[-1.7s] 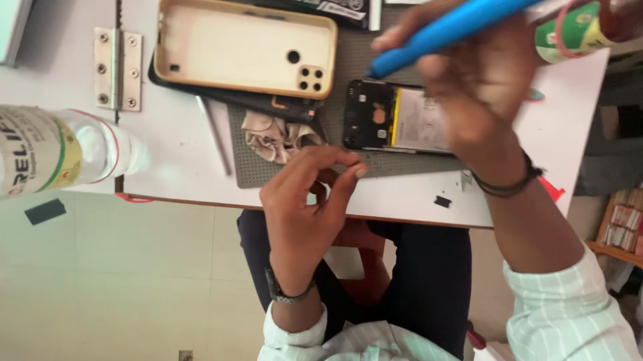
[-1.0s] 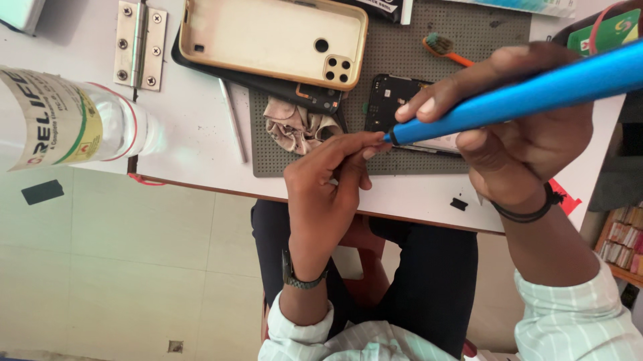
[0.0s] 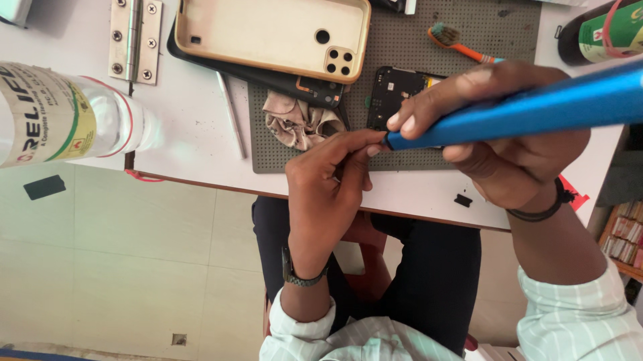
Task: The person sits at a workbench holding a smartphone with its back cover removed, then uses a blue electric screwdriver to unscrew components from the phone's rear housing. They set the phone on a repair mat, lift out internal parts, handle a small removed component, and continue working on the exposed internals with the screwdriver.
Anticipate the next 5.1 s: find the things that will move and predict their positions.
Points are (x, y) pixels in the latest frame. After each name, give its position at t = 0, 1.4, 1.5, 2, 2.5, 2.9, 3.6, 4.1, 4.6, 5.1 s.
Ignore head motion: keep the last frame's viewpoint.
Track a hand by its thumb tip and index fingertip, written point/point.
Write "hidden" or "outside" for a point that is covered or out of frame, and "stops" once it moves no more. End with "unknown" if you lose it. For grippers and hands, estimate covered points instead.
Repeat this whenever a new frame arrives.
blue electric screwdriver: (532, 108) (529, 116) (527, 117) (533, 82) (520, 20) (519, 19) (513, 22) (502, 21) (505, 23) (479, 59)
beige phone case: (272, 33) (272, 33) (272, 33) (272, 33) (272, 33) (272, 33) (266, 20) stops
left hand: (368, 146)/(380, 133) (376, 145)/(379, 130) (376, 144)/(378, 127) (386, 143)/(383, 134) (405, 167)/(398, 157) (363, 139)/(354, 134) (309, 118)/(302, 102) (304, 117)/(302, 121) (326, 115)/(316, 119) (375, 142)/(366, 139)
right hand: (449, 148)/(455, 82) (454, 144)/(451, 88) (453, 146)/(449, 90) (481, 95)/(502, 38) (534, 32)/(533, 17) (533, 32)/(523, 22) (516, 45)/outside (490, 50)/outside (491, 67)/outside (452, 94)/(504, 30)

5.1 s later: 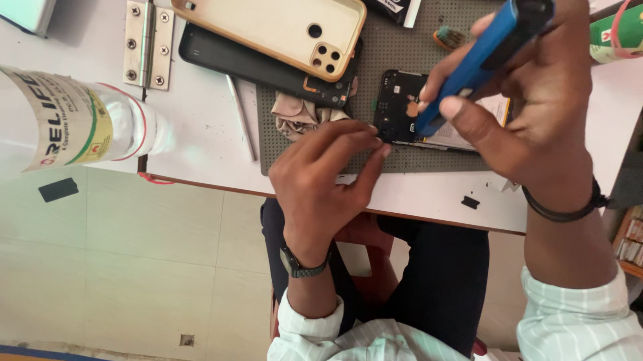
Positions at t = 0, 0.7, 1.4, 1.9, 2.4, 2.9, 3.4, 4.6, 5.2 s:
blue electric screwdriver: (482, 62) (488, 95) (506, 114) (504, 120) (502, 121) (501, 120) (512, 120) (509, 31) (469, 19)
left hand: (380, 145)/(371, 142) (361, 126)/(359, 112) (384, 144)/(378, 128) (384, 144)/(379, 129) (385, 145)/(379, 129) (383, 145)/(377, 130) (385, 143)/(377, 127) (387, 143)/(380, 123) (386, 142)/(382, 121)
right hand: (456, 97)/(508, 34) (452, 126)/(451, 97) (468, 134)/(488, 90) (473, 140)/(495, 98) (462, 138)/(489, 94) (463, 140)/(487, 93) (472, 134)/(498, 86) (467, 64)/(513, 26) (454, 43)/(490, 3)

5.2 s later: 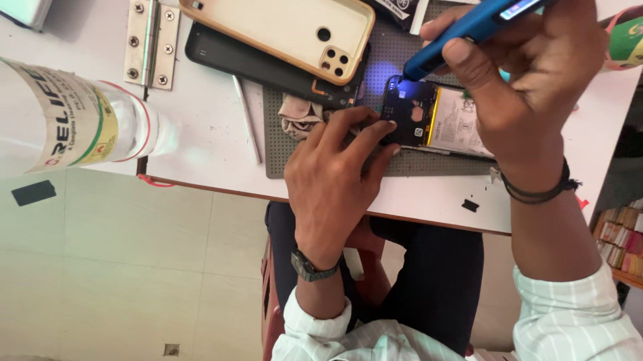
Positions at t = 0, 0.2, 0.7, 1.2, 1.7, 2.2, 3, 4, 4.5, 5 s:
blue electric screwdriver: (477, 28) (477, 31) (474, 35) (479, 36) (483, 33) (493, 19) outside outside outside (580, 2)
left hand: (391, 146)/(388, 126) (391, 148)/(389, 125) (392, 151)/(384, 125) (393, 151)/(382, 124) (394, 150)/(381, 123) (413, 166)/(416, 114) (393, 141)/(400, 82) (395, 142)/(397, 64) (400, 144)/(399, 61) (403, 144)/(418, 46)
right hand: (462, 51)/(498, 13) (461, 55)/(496, 18) (450, 58)/(486, 27) (448, 58)/(486, 29) (461, 56)/(497, 24) (526, 20)/outside outside (541, 2)/outside (536, 2)/outside (550, 12)/outside

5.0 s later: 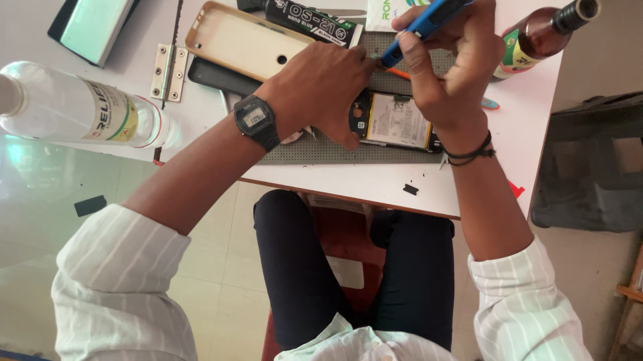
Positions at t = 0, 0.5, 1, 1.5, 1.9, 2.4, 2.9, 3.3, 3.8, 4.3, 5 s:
blue electric screwdriver: (422, 27) (417, 30) (384, 42) (384, 40) (382, 43) (357, 49) (358, 50) (372, 46) (402, 42) (396, 47) (398, 51)
black motherboard cover plate: (360, 113) (360, 113) (360, 113) (360, 113) (360, 113) (360, 113) (360, 113) (360, 113) (349, 115) (345, 114) (334, 82)
left hand: (355, 142)/(358, 67) (350, 140)/(355, 76) (333, 142)/(326, 76) (334, 143)/(333, 82) (336, 144)/(337, 84) (334, 144)/(329, 86) (334, 145)/(328, 84) (338, 145)/(340, 81) (340, 142)/(342, 89) (340, 135)/(337, 89) (326, 112)/(320, 55)
right hand: (407, 34)/(436, 3) (402, 38)/(426, 16) (368, 55)/(391, 22) (366, 55)/(389, 19) (361, 58)/(384, 28) (342, 64)/(351, 36) (340, 64)/(352, 39) (358, 59)/(377, 35) (424, 33)/(458, 15) (421, 35)/(454, 27) (431, 45)/(462, 32)

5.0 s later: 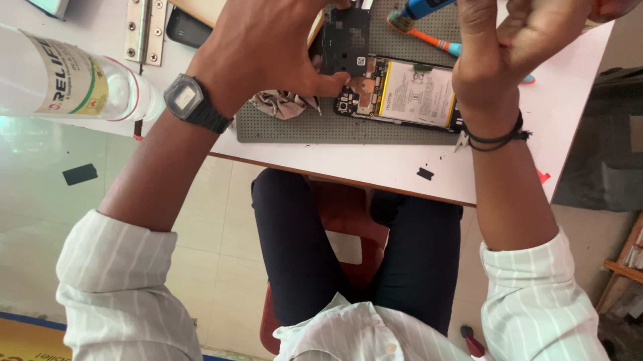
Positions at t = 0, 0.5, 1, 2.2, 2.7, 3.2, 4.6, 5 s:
blue electric screwdriver: (425, 6) (425, 7) (422, 9) outside outside outside outside outside
beige phone case: (203, 9) (203, 9) (203, 9) (203, 9) (204, 1) outside outside outside
dark phone back cover: (188, 30) (188, 30) (188, 30) (188, 30) (188, 30) (188, 30) (216, 34) (218, 37)
black motherboard cover plate: (346, 43) (339, 53) (348, 88) (338, 59) stops
left hand: (334, 81)/(331, 9) (328, 87)/(324, 23) (341, 116)/(334, 56) (269, 53)/(254, 2) (285, 61)/(283, 46) (268, 41)/(267, 30) (249, 66)/(258, 53) (249, 50)/(262, 43)
right hand: outside outside outside outside (420, 16)/outside (419, 23)/(412, 8) (410, 27)/(399, 13) (408, 27)/(397, 13)

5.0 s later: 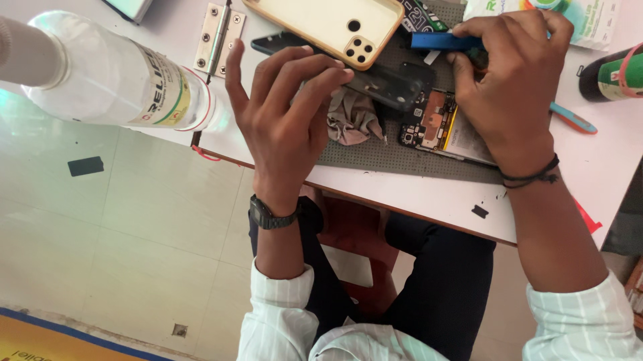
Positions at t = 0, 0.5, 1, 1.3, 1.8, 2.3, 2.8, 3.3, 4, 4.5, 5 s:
blue electric screwdriver: (460, 41) (455, 40) (475, 43) (463, 50) stops
dark phone back cover: (340, 72) (374, 72) (381, 72) (402, 84) (444, 82) (449, 90) (502, 71) (407, 86) (298, 40) (300, 49) (316, 43)
small fingerprint sensor with flex cable: hidden hidden (380, 32) (407, 43) (415, 84) (422, 123) (428, 161) (428, 161) (428, 161) (422, 166) (500, 145)
left hand: (326, 77)/(344, 72) (303, 86)/(296, 73) (340, 99)/(337, 80) (369, 103)/(366, 83) (419, 129)/(417, 114) (430, 143)/(425, 88) (343, 89)/(393, 70) (366, 97)/(364, 71) (277, 71)/(303, 41) (255, 73)/(322, 43) (244, 85)/(341, 60)
right hand: (472, 67)/(466, 54) (472, 67)/(467, 50) (466, 66)/(467, 42) (496, 49)/(519, 23) (408, 150)/(467, 59) (420, 154)/(463, 73) (463, 96)/(533, 34) (419, 155)/(455, 82) (437, 172)/(454, 176) (438, 168)/(445, 176) (504, 137)/(522, 134)

